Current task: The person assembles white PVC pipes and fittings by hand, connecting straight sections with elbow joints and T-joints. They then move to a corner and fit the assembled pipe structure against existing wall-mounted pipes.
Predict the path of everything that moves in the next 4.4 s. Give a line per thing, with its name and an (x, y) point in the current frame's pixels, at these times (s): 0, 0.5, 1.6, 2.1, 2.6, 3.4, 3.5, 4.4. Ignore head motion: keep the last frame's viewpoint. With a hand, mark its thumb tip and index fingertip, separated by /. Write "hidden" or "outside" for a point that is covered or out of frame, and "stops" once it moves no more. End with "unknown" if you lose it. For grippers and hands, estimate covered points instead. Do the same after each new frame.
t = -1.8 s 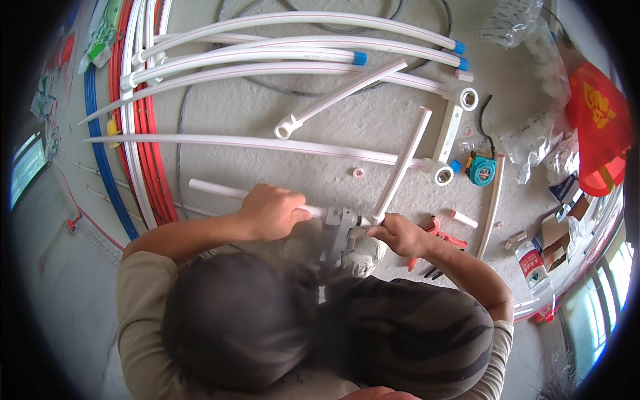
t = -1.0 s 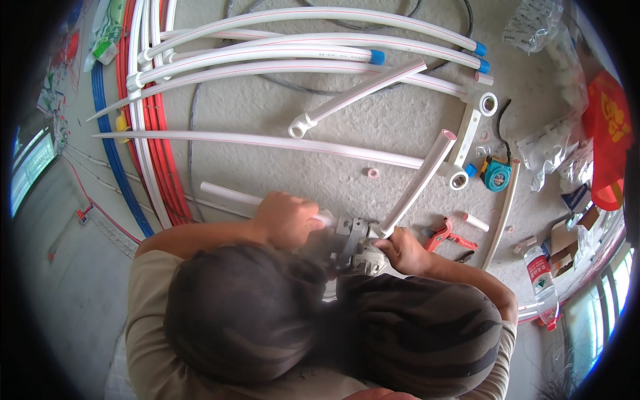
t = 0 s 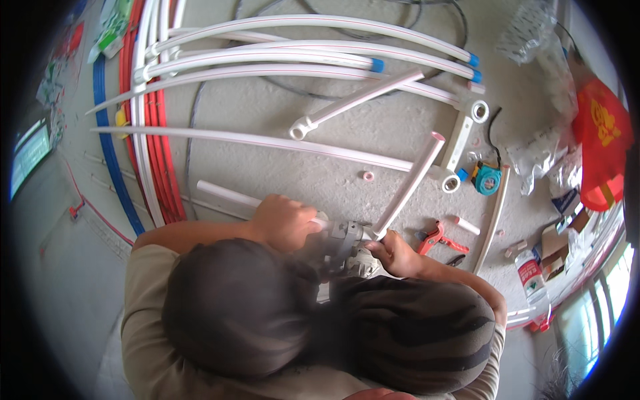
straight white pipe with red stripe: (262, 204) (263, 204) (271, 194) (271, 193) (271, 194) (269, 192) (270, 190) (268, 231)
white pipe with plain elbow: (409, 186) (408, 174) (411, 166) (411, 168) (411, 169) (411, 167) (411, 165) (493, 226)
left hand: (317, 227)/(303, 225) (320, 222)/(306, 220) (327, 212)/(313, 210) (328, 212)/(313, 209) (328, 212)/(314, 210) (322, 216)/(315, 206) (320, 215)/(313, 204) (334, 256)/(343, 244)
right hand: (366, 243)/(368, 244) (367, 237)/(369, 239) (372, 225)/(371, 232) (372, 225)/(373, 234) (374, 225)/(377, 238) (374, 222)/(374, 220) (373, 222)/(373, 220) (403, 277)/(397, 242)

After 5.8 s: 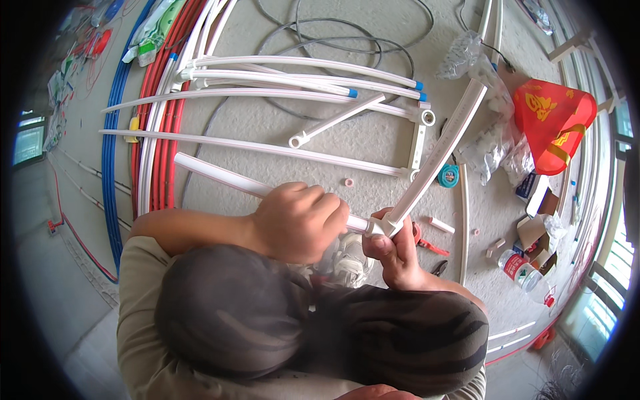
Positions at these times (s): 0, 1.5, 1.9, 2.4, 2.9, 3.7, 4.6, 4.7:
straight white pipe with red stripe: (270, 193) (171, 175) (174, 214) (147, 191) (367, 36) (381, 102) (377, 128) (383, 128)
white pipe with plain elbow: (437, 158) (488, 149) (497, 169) (467, 140) hidden hidden hidden hidden
left hand: (337, 225)/(336, 209) (113, 163)/(222, 185) (111, 221)/(215, 231) (205, 176)/(246, 194) (428, 5)/(406, 65) (431, 117)/(390, 152) (444, 273)/(389, 239) (447, 272)/(393, 236)
right hand: (377, 236)/(375, 222) (397, 243)/(373, 203) (385, 261)/(372, 217) (387, 225)/(360, 189) (323, 219)/(343, 209) (324, 247)/(339, 241) (326, 249)/(326, 228) (326, 249)/(328, 230)

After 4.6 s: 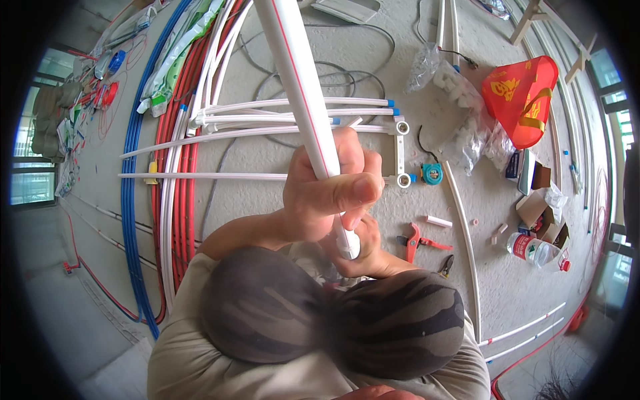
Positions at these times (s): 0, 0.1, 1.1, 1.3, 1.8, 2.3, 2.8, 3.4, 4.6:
straight white pipe with red stripe: (312, 115) (316, 115) (354, 94) (365, 98) (339, 107) (337, 108) (310, 111) (225, 141) (237, 174)
white pipe with plain elbow: hidden hidden (322, 200) (306, 209) (297, 238) (299, 237) (358, 193) (430, 136) (439, 167)
left hand: (372, 185)/(344, 184) (377, 186)/(346, 182) (388, 102)/(368, 114) (396, 101)/(376, 112) (365, 95)/(356, 125) (364, 107)/(352, 138) (360, 170)/(352, 172) (230, 142)/(257, 154) (285, 200)/(276, 187)
right hand: (326, 239)/(320, 216) (326, 239)/(323, 218) (337, 205)/(333, 188) (345, 207)/(338, 196) (344, 212)/(346, 218) (340, 223)/(334, 226) (335, 225)/(342, 218) (357, 207)/(342, 175) (346, 222)/(341, 196)

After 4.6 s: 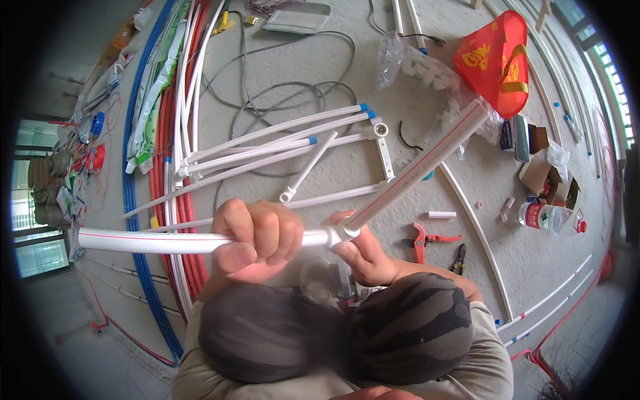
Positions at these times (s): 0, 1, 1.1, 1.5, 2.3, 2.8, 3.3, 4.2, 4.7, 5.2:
straight white pipe with red stripe: (205, 243) (195, 208) (172, 200) (274, 139) (312, 173) (177, 247) hidden outside outside outside
white pipe with plain elbow: (418, 168) (362, 155) (311, 127) (213, 166) (239, 159) hidden hidden hidden hidden outside
short white pipe with threaded elbow: (310, 166) (310, 166) (310, 166) (310, 166) (330, 172) (168, 246) hidden hidden hidden hidden
red pipe cutter: (423, 239) (423, 239) (423, 239) (423, 239) (426, 238) (459, 223) (390, 273) (355, 194) hidden hidden
left hand: (254, 256)/(246, 243) (256, 225)/(252, 221) (210, 208)/(210, 208) (277, 154)/(272, 162) (305, 184)/(306, 170) (174, 273)/(167, 259) unknown
right hand: (335, 248)/(325, 224) (315, 235)/(302, 216) (315, 228)/(306, 212) (336, 153)/(325, 144) (422, 263)/(427, 233) (447, 239)/(450, 225) (575, 337)/(570, 320) (342, 155)/(351, 142) (86, 378)/(88, 372) unknown

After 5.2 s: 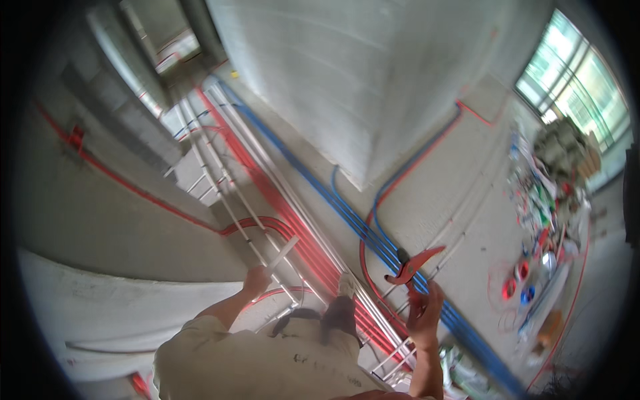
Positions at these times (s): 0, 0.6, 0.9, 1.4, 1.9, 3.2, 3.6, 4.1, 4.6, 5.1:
straight white pipe with red stripe: (275, 262) (184, 204) (151, 162) (143, 114) (105, 139) (100, 264) (94, 290) (105, 323) (114, 336) (127, 332)
white pipe with plain elbow: (288, 290) (191, 203) (157, 160) (137, 116) (106, 130) (96, 252) (85, 285) (96, 321) (106, 334) (121, 340)
short white pipe with threaded elbow: hidden (187, 202) (162, 156) (141, 112) (103, 133) (85, 251) (88, 287) (101, 321) (110, 334) (124, 333)
red pipe cutter: (412, 268) (272, 172) (202, 146) (173, 99) (125, 103) (77, 238) (78, 277) (91, 313) (101, 334) (116, 340)
left hand: (270, 280)/(267, 274) (197, 214)/(197, 215) (165, 162)/(164, 162) (146, 114)/(142, 114) (110, 130)/(108, 133) (98, 260)/(100, 259) (92, 290)/(92, 290) (102, 321)/(103, 321) (111, 333)/(112, 334) (123, 331)/(125, 334)
right hand: (414, 301)/(425, 285) (295, 165)/(295, 174) (231, 155)/(229, 160) (183, 109)/(182, 113) (133, 111)/(134, 111) (85, 243)/(85, 244) (86, 276)/(87, 280) (97, 312)/(98, 312) (106, 330)/(107, 333) (122, 340)/(123, 341)

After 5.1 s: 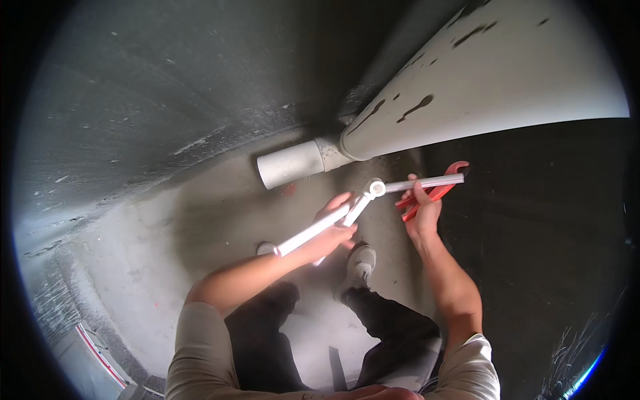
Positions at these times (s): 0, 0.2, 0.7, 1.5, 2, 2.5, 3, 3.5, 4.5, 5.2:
straight white pipe with red stripe: (322, 224) (337, 203) (368, 252) (357, 219) (356, 220) (321, 225) (352, 167) (377, 154) stops
white pipe with plain elbow: (422, 183) (424, 170) (415, 185) (389, 151) (386, 161) (387, 204) (420, 202) (434, 197) (440, 187) (441, 188)
short white pipe with threaded elbow: (346, 222) (325, 245) (329, 158) (329, 168) (334, 161) (344, 176) (328, 143) (337, 140) (339, 145) (340, 144)
red pipe cutter: (438, 190) (441, 173) (435, 176) (394, 198) (377, 210) (391, 183) (436, 187) (451, 184) (454, 173) (454, 172)
left hand: (352, 233)/(358, 212) (313, 250)/(315, 248) (333, 175)/(350, 162) (342, 161)/(347, 158) (349, 162)/(352, 160) (361, 172)/(361, 170) (326, 146)/(334, 127) (332, 140)/(339, 132) (336, 142)/(341, 144) (337, 138)/(340, 138)
right hand: (416, 183)/(411, 178) (418, 170)/(423, 167) (409, 194)/(410, 180) (378, 208)/(382, 208) (362, 230)/(370, 225) (387, 207)/(392, 198) (417, 201)/(424, 197) (431, 197)/(439, 193) (437, 187)/(445, 182) (438, 187)/(445, 183)

